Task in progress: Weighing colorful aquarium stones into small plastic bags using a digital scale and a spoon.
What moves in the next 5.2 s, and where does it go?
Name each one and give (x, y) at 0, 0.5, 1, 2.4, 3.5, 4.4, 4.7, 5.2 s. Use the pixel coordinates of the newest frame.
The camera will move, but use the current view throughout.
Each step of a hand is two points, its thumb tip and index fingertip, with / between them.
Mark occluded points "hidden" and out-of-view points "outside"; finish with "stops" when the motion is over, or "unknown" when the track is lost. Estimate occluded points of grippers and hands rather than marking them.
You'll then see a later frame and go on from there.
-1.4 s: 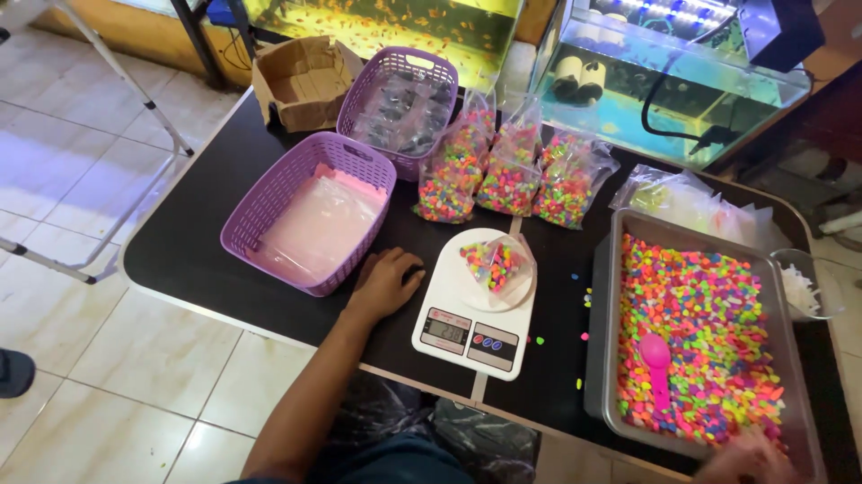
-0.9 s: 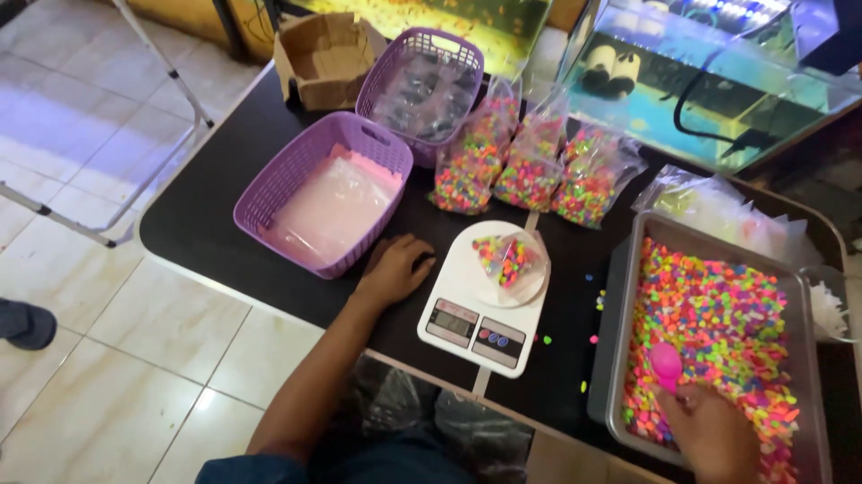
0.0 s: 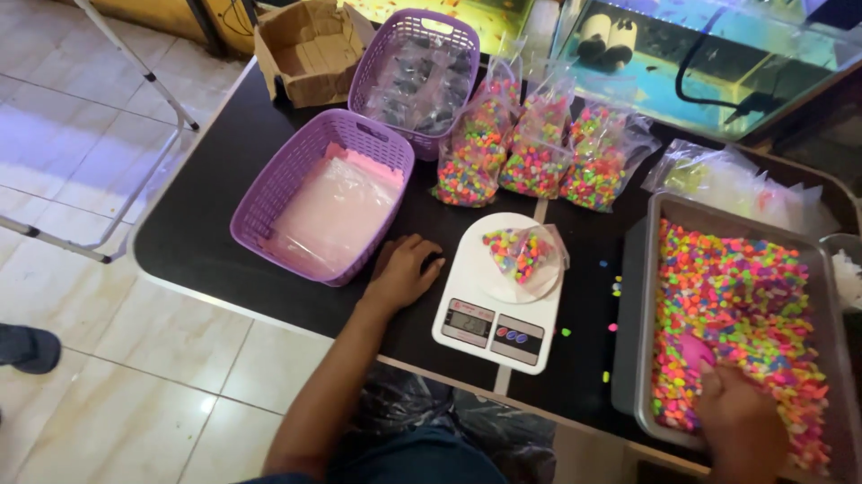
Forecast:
pink plastic spoon: (699, 359) (665, 342) (674, 371) (686, 372) (616, 323) (554, 275) (663, 312) (678, 350)
left hand: (441, 264)/(441, 259) (424, 274)/(425, 264) (437, 268)/(437, 258) (436, 269)/(436, 259) (436, 271)/(436, 259) (438, 275)/(437, 260) (440, 274)/(437, 264) (460, 309)/(453, 296)
right hand: (717, 382)/(718, 386) (686, 357)/(696, 377) (677, 378)/(703, 419) (669, 382)/(677, 364) (599, 333)/(621, 318) (561, 279)/(566, 309) (651, 313)/(660, 326) (663, 354)/(683, 358)

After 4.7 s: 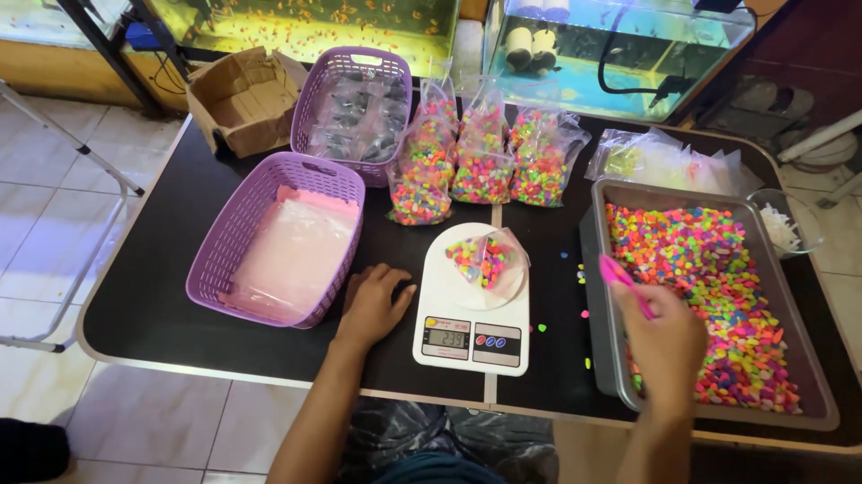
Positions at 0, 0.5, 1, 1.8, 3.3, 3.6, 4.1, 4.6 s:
pink plastic spoon: (625, 284) (646, 317) (644, 317) (650, 317) (646, 310) (649, 319) (655, 308) (658, 311)
left hand: (412, 288)/(408, 279) (438, 318)/(429, 307) (440, 325)/(437, 321) (422, 300)/(418, 298) (405, 306)/(399, 296) stops
right hand: (614, 286)/(625, 298) (634, 323)/(653, 324) (633, 322)/(650, 324) (650, 327)/(659, 302) (646, 321)/(640, 314) (637, 331)/(638, 296) (651, 324)/(651, 288) (658, 320)/(654, 289)

